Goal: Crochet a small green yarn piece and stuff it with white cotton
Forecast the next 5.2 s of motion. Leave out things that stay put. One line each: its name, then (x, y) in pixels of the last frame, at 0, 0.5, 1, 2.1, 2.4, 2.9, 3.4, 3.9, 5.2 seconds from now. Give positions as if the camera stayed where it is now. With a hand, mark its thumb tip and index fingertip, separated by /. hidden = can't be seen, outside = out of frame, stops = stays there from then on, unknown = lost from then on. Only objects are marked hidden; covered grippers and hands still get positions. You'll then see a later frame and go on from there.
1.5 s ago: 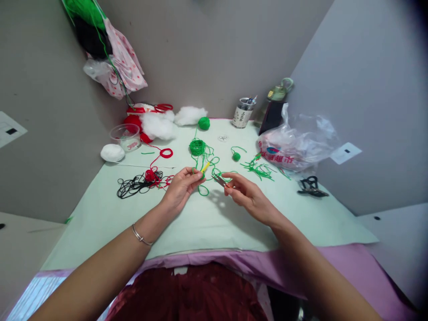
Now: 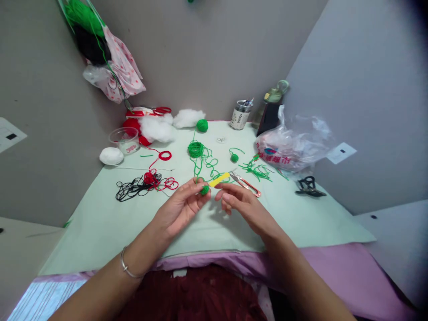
yellow-handled crochet hook: (219, 179) (236, 198) (249, 208) (252, 215) (253, 215) (250, 215) (251, 212) (251, 216) (260, 207)
small green crochet piece: (204, 190) (210, 202) (218, 204) (221, 206) (218, 202) (220, 205) (221, 204) (221, 204) (221, 207)
left hand: (207, 185)/(201, 184) (209, 202)/(209, 185) (218, 203)/(221, 183) (223, 200)/(220, 182) (220, 202)/(218, 182) (223, 206)/(216, 182) (224, 205)/(216, 182) (225, 208)/(219, 187) (223, 207)/(213, 180)
right hand: (221, 193)/(214, 191) (234, 194)/(223, 195) (232, 202)/(223, 200) (225, 204)/(222, 201) (227, 204)/(224, 200) (226, 205)/(221, 200) (223, 203)/(227, 201) (225, 204)/(226, 204) (235, 203)/(227, 202)

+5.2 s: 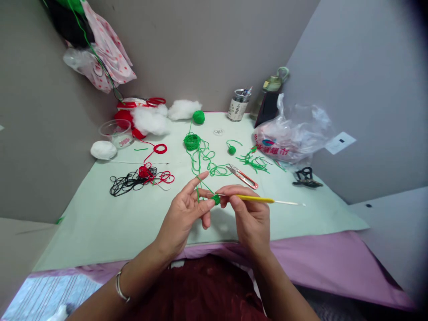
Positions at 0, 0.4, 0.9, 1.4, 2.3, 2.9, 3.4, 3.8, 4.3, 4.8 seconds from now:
yellow-handled crochet hook: (256, 199) (262, 196) (259, 221) (251, 222) (245, 226) (254, 202) (253, 207) (260, 194) (253, 237) (260, 214)
left hand: (218, 199)/(209, 173) (216, 195)/(211, 174) (216, 198)/(207, 174) (219, 199)/(205, 171) (219, 198)/(220, 184) (224, 202)/(218, 180) (225, 207)/(218, 183) (224, 203)/(220, 183) (224, 205)/(215, 180) (225, 204)/(217, 181)
right hand: (230, 195)/(222, 194) (238, 194)/(228, 196) (229, 208)/(218, 206) (226, 209)/(216, 204) (226, 206)/(216, 201) (227, 198)/(222, 199) (228, 201)/(222, 201) (245, 193)/(234, 198) (225, 215)/(215, 210) (230, 203)/(219, 201)

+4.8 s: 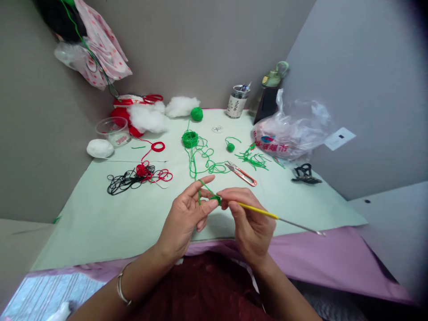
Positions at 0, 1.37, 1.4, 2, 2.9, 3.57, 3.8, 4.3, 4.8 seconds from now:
yellow-handled crochet hook: (257, 210) (233, 238) (242, 234) (265, 205) (254, 203) (254, 189) (263, 193) (260, 231) (236, 236)
left hand: (223, 201)/(215, 178) (219, 198)/(219, 181) (219, 197)/(220, 182) (217, 198)/(213, 181) (223, 198)/(220, 182) (217, 192)/(219, 182) (217, 192)/(219, 184) (217, 200)/(212, 182) (222, 204)/(217, 183)
right hand: (228, 201)/(217, 198) (223, 210)/(212, 202) (224, 209)/(214, 201) (239, 197)/(229, 199) (230, 195)/(221, 196) (242, 186)/(232, 191) (245, 190)/(232, 195) (231, 213)/(219, 210) (218, 211)/(209, 201)

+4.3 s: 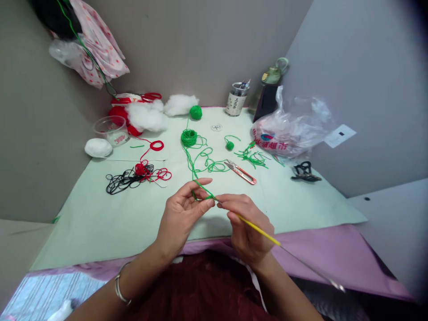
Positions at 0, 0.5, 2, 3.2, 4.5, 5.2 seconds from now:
yellow-handled crochet hook: (259, 230) (234, 235) (254, 233) (258, 199) (270, 217) (263, 201)
left hand: (216, 199)/(210, 181) (220, 203)/(215, 181) (218, 203)/(211, 182) (223, 199)/(222, 182) (217, 198)/(216, 182) (221, 200)/(220, 183)
right hand: (230, 213)/(218, 209) (217, 210)/(208, 200) (224, 212)/(212, 207) (232, 194)/(223, 193) (237, 208)/(229, 204) (237, 197)/(227, 199)

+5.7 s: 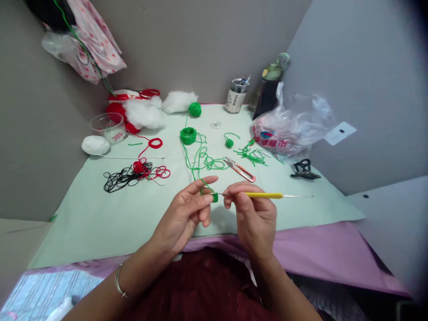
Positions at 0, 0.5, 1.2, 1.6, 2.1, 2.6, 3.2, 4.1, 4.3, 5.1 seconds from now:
yellow-handled crochet hook: (264, 195) (264, 196) (262, 200) (260, 202) (258, 196) (264, 206) (269, 201) (275, 204) (259, 200) (272, 200)
left hand: (218, 196)/(218, 179) (217, 197)/(217, 180) (215, 193)/(213, 176) (223, 198)/(221, 179) (220, 195)/(219, 177) (217, 196)/(216, 178) (218, 200)/(213, 175) (215, 194)/(214, 177) (221, 201)/(219, 182) (217, 196)/(216, 194)
right hand: (238, 191)/(229, 192) (239, 193)/(228, 195) (235, 193)/(226, 195) (231, 192)/(222, 192) (233, 190)/(226, 191) (232, 200)/(222, 198) (239, 197)/(229, 197) (245, 197)/(234, 198) (232, 194)/(223, 192) (244, 195)/(234, 197)

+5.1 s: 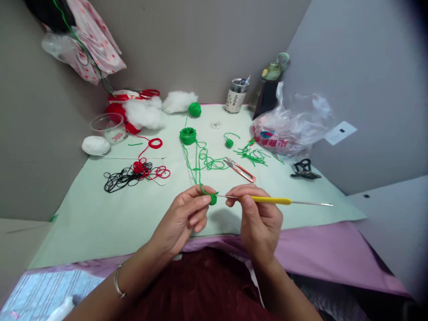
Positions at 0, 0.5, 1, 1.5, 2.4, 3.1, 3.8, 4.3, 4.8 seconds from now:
yellow-handled crochet hook: (271, 200) (271, 200) (261, 188) (262, 203) (265, 198) (270, 209) (254, 202) (267, 206) (269, 200)
small green crochet piece: (213, 199) (213, 199) (218, 205) (220, 208) (214, 201) (210, 197) (217, 200) stops
left hand: (216, 196)/(215, 194) (216, 196)/(215, 195) (221, 200)/(221, 198) (225, 207)/(211, 171) (218, 205)/(204, 167) (216, 196)/(212, 176) (222, 199)/(219, 179) (218, 201)/(216, 178) (219, 197)/(218, 178)
right hand: (243, 194)/(233, 197) (243, 195)/(232, 196) (245, 188)/(236, 195) (237, 200)/(227, 202) (238, 195)/(228, 198) (239, 200)/(229, 198) (230, 194)/(221, 196) (236, 200)/(224, 198) (239, 194)/(229, 196)

